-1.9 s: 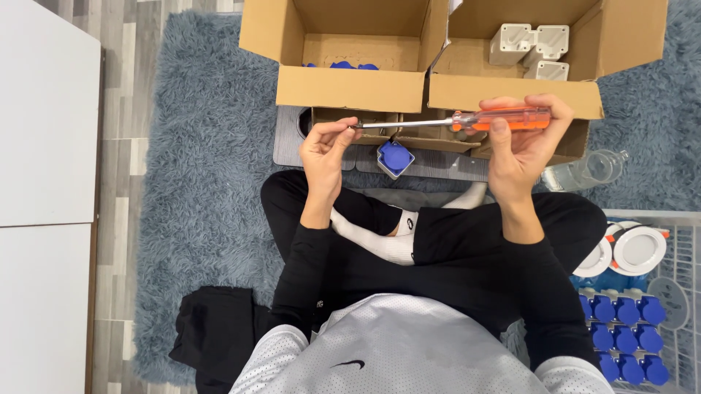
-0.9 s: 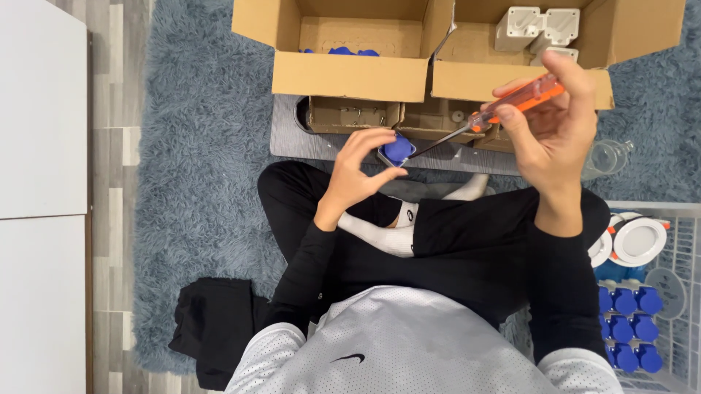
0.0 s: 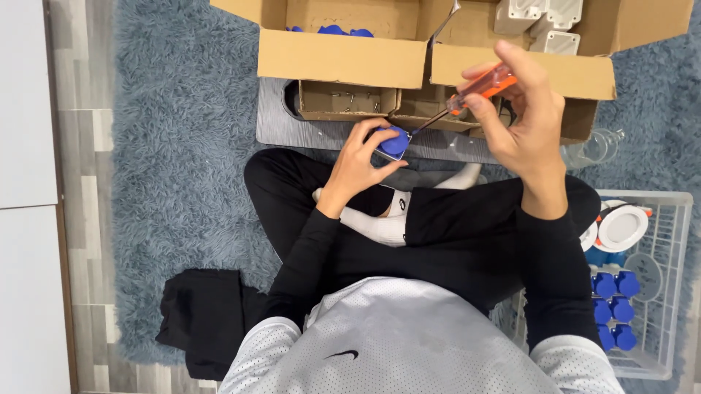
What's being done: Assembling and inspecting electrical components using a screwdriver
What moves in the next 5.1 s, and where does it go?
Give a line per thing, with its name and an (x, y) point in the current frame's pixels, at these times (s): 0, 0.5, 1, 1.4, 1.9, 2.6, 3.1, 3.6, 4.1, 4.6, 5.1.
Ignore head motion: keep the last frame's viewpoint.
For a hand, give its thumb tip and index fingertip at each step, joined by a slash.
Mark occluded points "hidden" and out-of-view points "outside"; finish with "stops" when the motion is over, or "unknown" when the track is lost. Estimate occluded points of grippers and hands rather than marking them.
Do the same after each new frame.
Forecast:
orange-handled screwdriver: (464, 98) (450, 95) (450, 102) (453, 98) (447, 95) (445, 95) (443, 98) (444, 94) (442, 101) stops
right hand: (474, 96)/(500, 49) (432, 87)/(462, 45) (457, 107)/(457, 52) (423, 94)/(459, 46) (436, 101)/(447, 50) (440, 101)/(449, 42) (441, 98)/(442, 48) (420, 95)/(440, 52) (435, 114)/(430, 63) (434, 103)/(435, 59) (420, 101)/(445, 59)

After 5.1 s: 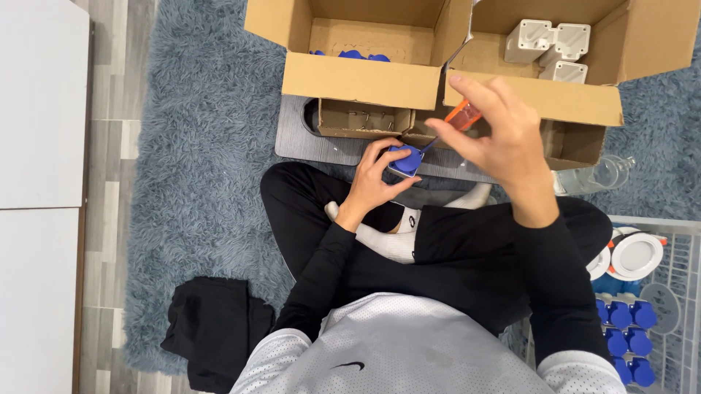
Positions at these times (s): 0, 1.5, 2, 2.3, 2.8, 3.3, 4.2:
orange-handled screwdriver: (455, 120) (453, 120) (450, 121) (452, 122) (441, 112) (420, 115) (457, 132)
left hand: (418, 178)/(409, 151) (419, 178)/(409, 152) (419, 178)/(409, 151) (419, 178)/(408, 152) (418, 176)/(412, 151) (415, 176)/(407, 147) (366, 128)/(367, 116)
right hand: (432, 119)/(456, 81) (429, 115)/(454, 84) (435, 127)/(452, 89) (436, 123)/(458, 86) (442, 118)/(476, 94) (417, 119)/(438, 101) (486, 133)/(529, 119)

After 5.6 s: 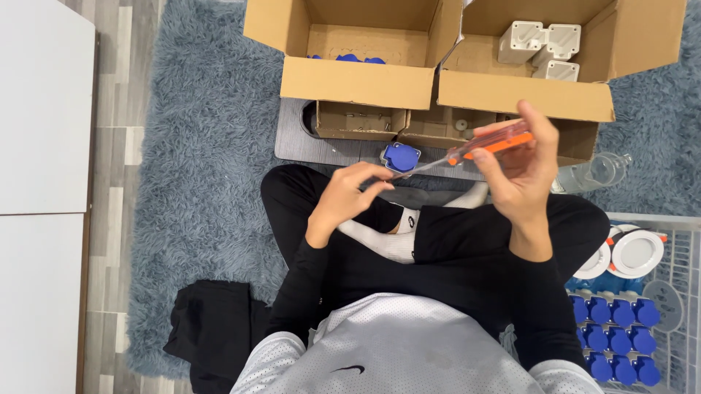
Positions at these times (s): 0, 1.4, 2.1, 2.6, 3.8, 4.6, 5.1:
orange-handled screwdriver: (469, 150) (350, 152) (371, 132) (383, 143) (386, 147) (388, 143) (391, 145)
left hand: (390, 184)/(394, 175) (361, 160)/(317, 131) (392, 149)/(365, 109) (375, 143)/(394, 118) (400, 156)/(394, 119) (392, 151)/(396, 120) (406, 150)/(401, 119)
right hand: (476, 149)/(523, 103) (396, 173)/(405, 158) stops

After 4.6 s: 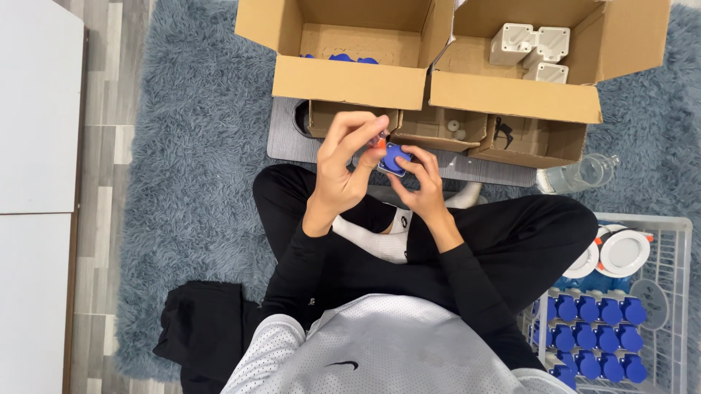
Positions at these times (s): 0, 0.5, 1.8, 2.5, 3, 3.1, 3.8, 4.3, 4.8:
orange-handled screwdriver: (378, 141) (381, 144) (374, 152) (378, 143) (387, 137) (384, 137) (390, 139) (315, 129) (334, 121)
left hand: (382, 150)/(385, 118) (396, 149)/(390, 118) (372, 144)/(377, 112) (385, 145)/(389, 112) (390, 146)/(394, 111) (401, 147)/(394, 108) (398, 150)/(400, 109) (323, 124)/(281, 105) (336, 120)/(310, 101)

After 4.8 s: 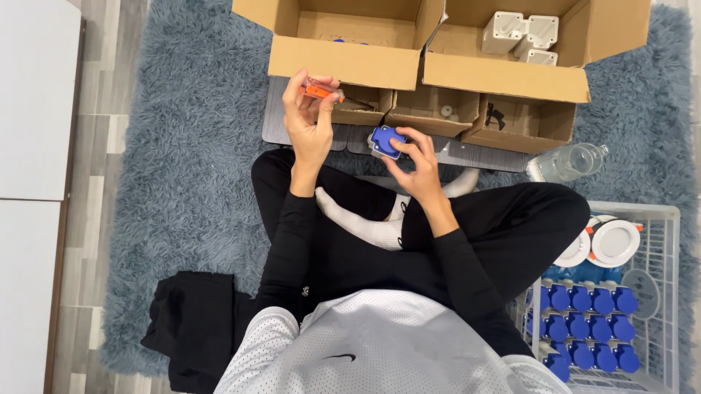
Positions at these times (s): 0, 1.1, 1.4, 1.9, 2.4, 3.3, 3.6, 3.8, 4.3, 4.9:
orange-handled screwdriver: (330, 95) (314, 149) (314, 153) (316, 156) (301, 154) (315, 132) (339, 125) (352, 118) (366, 118) (370, 117)
small dark screw: hidden (398, 153) (399, 155) (394, 163) (386, 166) (367, 151) (370, 146) hidden hidden hidden
left hand: (331, 95)/(306, 73) (288, 150)/(237, 132) (290, 153)/(239, 135) (293, 155)/(243, 135) (282, 154)/(225, 133) (322, 133)/(278, 106) (353, 130)/(318, 95) (369, 126)/(353, 92) (381, 123)/(374, 92) (385, 123)/(377, 93)
right hand: (384, 156)/(392, 143) (406, 155)/(406, 136) (403, 160)/(404, 146) (397, 167)/(399, 159) (382, 180)/(393, 142) (381, 155)/(390, 136) stops

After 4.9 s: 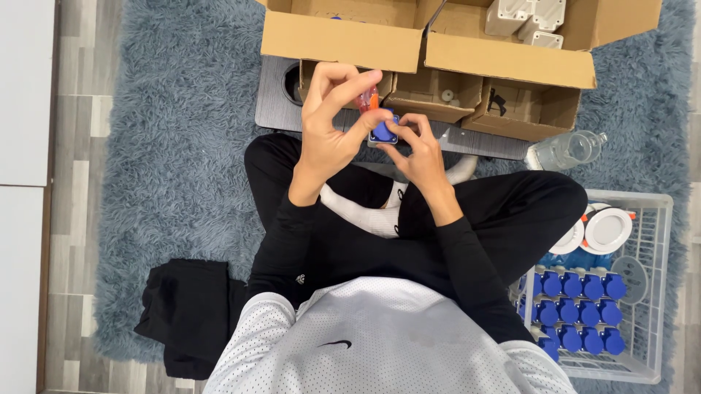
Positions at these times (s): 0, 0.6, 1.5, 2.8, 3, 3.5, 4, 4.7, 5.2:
left hand: (385, 107)/(377, 75) (378, 110)/(378, 75) (370, 105)/(379, 75) (375, 104)/(376, 73) (363, 103)/(376, 73) (371, 103)/(380, 76) (373, 105)/(378, 76) (366, 107)/(382, 79) (364, 104)/(379, 76)

